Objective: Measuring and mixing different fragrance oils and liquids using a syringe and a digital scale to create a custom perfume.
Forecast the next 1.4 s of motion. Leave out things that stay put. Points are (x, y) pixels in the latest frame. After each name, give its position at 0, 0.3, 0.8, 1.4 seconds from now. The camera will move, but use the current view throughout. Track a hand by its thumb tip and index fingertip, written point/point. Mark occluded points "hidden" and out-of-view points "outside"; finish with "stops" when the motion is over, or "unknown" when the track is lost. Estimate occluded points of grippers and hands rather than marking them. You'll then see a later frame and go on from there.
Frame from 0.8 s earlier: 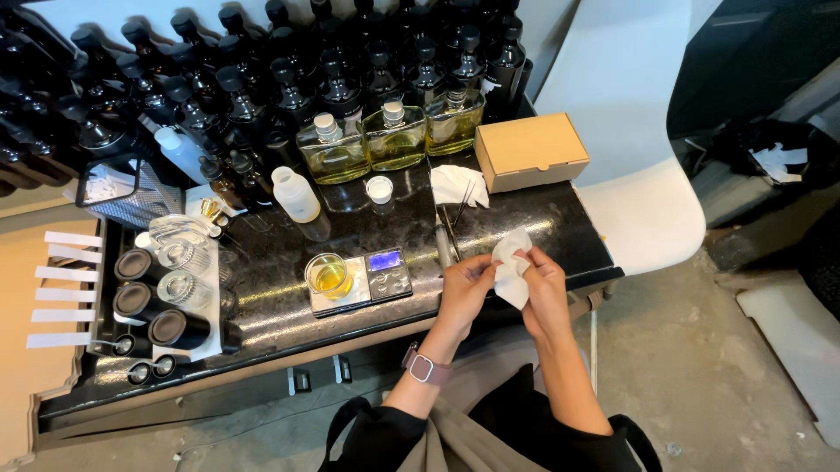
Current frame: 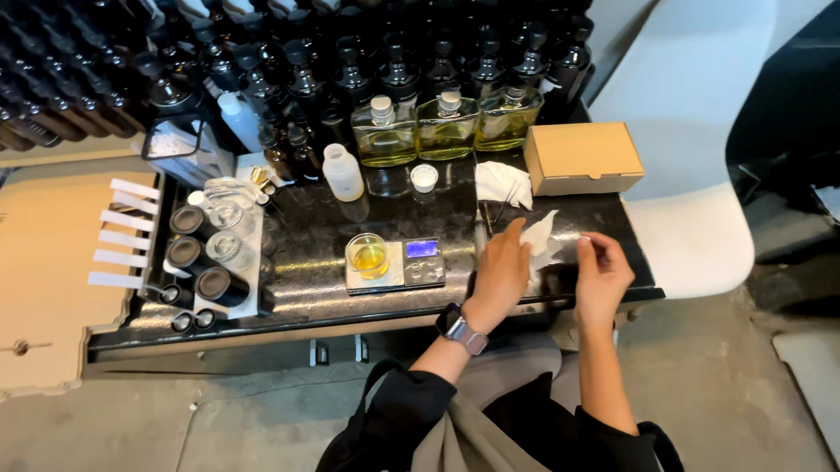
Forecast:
white paper tissue: (539, 241) (505, 235) stops
thin stirring rod: (568, 236) (499, 242) (369, 253) hidden
left hand: (528, 247)/(527, 230) (470, 285)/(457, 255) (372, 290)/(336, 249) (379, 280)/(355, 243)
right hand: (576, 242)/(579, 235) (506, 224)/(510, 218) (374, 253)/(374, 250) (366, 287)/(373, 219)

